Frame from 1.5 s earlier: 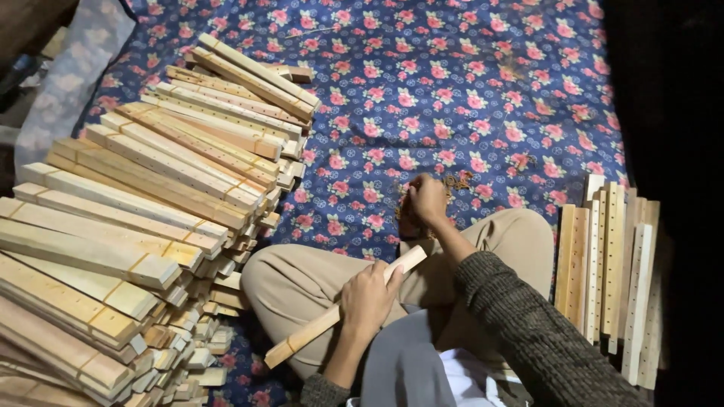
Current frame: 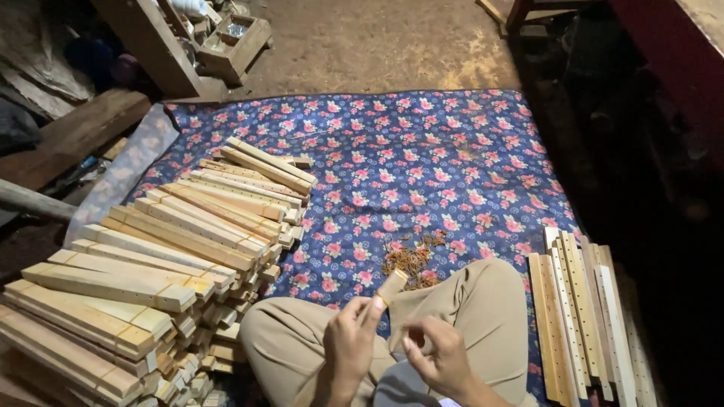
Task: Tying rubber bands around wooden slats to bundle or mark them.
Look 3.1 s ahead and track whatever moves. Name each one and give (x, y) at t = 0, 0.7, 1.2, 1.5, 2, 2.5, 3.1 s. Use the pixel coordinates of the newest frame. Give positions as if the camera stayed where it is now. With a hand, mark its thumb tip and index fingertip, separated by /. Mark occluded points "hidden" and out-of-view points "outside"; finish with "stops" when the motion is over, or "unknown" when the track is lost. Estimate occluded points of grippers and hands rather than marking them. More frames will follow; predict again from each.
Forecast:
banded bundle of wooden slats: (368, 313) (352, 339) (325, 260) (366, 221) (391, 216) stops
orange rubber band: hidden (434, 295) (420, 293) (411, 292) hidden hidden (415, 309)
left hand: (377, 301)/(378, 312) (399, 314)/(396, 306) (407, 293)/(408, 248) (408, 281)/(395, 264) (421, 289)/(407, 268) stops
right hand: (407, 342)/(404, 333) (445, 295)/(428, 270) (411, 312)/(405, 295) (414, 297)/(412, 277) (406, 314)/(404, 292) (414, 308)/(403, 295) (419, 282)/(406, 299)

